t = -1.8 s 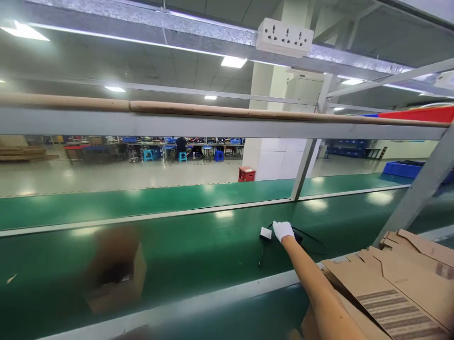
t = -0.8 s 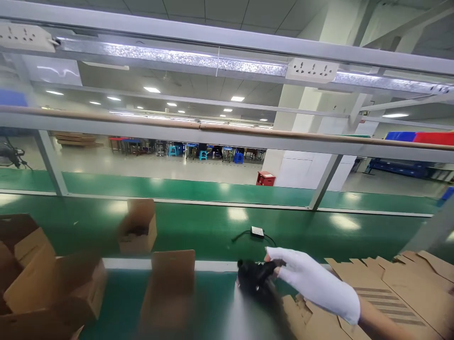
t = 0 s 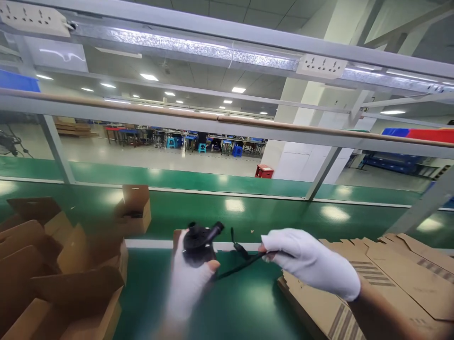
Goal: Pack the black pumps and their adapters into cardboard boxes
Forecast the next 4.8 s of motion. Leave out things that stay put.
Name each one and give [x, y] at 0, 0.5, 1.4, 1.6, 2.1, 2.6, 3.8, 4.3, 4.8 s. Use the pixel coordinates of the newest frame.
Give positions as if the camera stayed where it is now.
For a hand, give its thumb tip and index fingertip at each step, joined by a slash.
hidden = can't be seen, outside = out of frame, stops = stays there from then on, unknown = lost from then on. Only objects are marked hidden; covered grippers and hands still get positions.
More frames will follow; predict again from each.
black pump with corded adapter: [199, 244] [232, 281] [221, 262] [214, 256] [199, 275] [196, 289] [205, 290] [206, 283] [193, 276]
small brown cardboard box: [177, 247] [177, 247] [177, 247] [177, 247] [195, 266] [196, 267] [194, 271] [197, 270] [200, 270]
left hand: [215, 258]/[199, 230] outside/[242, 266] unknown
right hand: [267, 252]/[257, 256] [235, 252]/[232, 254] [229, 252]/[215, 248] [223, 269]/[209, 243] [190, 269]/[192, 263] [191, 289]/[186, 284] outside/[232, 337] [218, 270]/[212, 261] [203, 285]/[198, 275]

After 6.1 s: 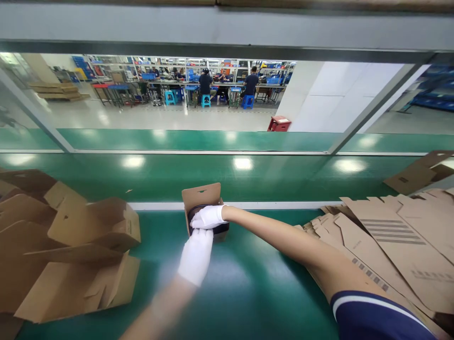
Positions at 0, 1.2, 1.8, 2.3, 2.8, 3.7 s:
black pump with corded adapter: [209, 219] [106, 180] stops
small brown cardboard box: [205, 212] [110, 183] stops
small brown cardboard box: hidden hidden hidden [239, 196] [249, 210] [269, 244]
left hand: [202, 238]/[208, 230] [248, 222]/[240, 203] unknown

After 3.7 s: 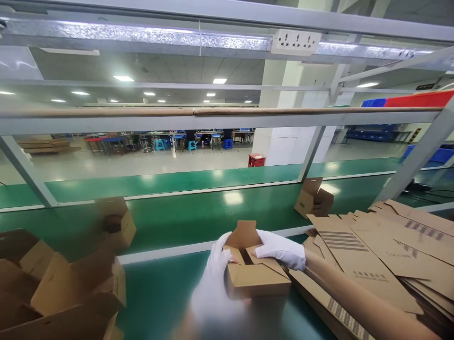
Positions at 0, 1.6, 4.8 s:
small brown cardboard box: [254, 269] [223, 264] hidden
left hand: [252, 305]/[240, 262] [203, 242]/[193, 223] [279, 314]/[285, 306]
right hand: [254, 255]/[238, 237] [248, 258]/[239, 262] [286, 257]/[285, 264]

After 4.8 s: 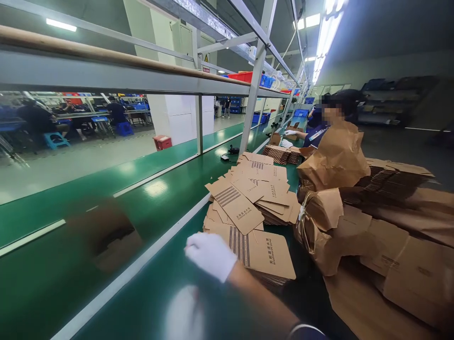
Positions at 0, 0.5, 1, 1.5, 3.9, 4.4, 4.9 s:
thin yellow string: hidden hidden hidden hidden [288, 230] [321, 212] hidden
left hand: [197, 306]/[201, 291] [203, 307]/[205, 295] [203, 307]/[205, 294] [201, 308]/[205, 291] [252, 303]/[246, 271] stops
right hand: [190, 247]/[191, 253] [255, 234]/[255, 236] [278, 219]/[274, 218] [338, 205]/[340, 204] [289, 222]/[295, 225] [361, 200]/[361, 200] unknown

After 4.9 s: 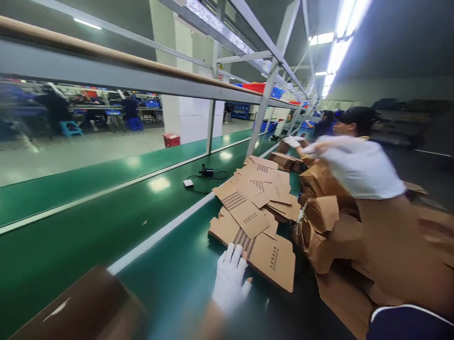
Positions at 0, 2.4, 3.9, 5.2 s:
small brown cardboard box: [85, 310] [85, 310] [85, 310] [130, 313]
black pump with corded adapter: [206, 173] [160, 187] hidden outside

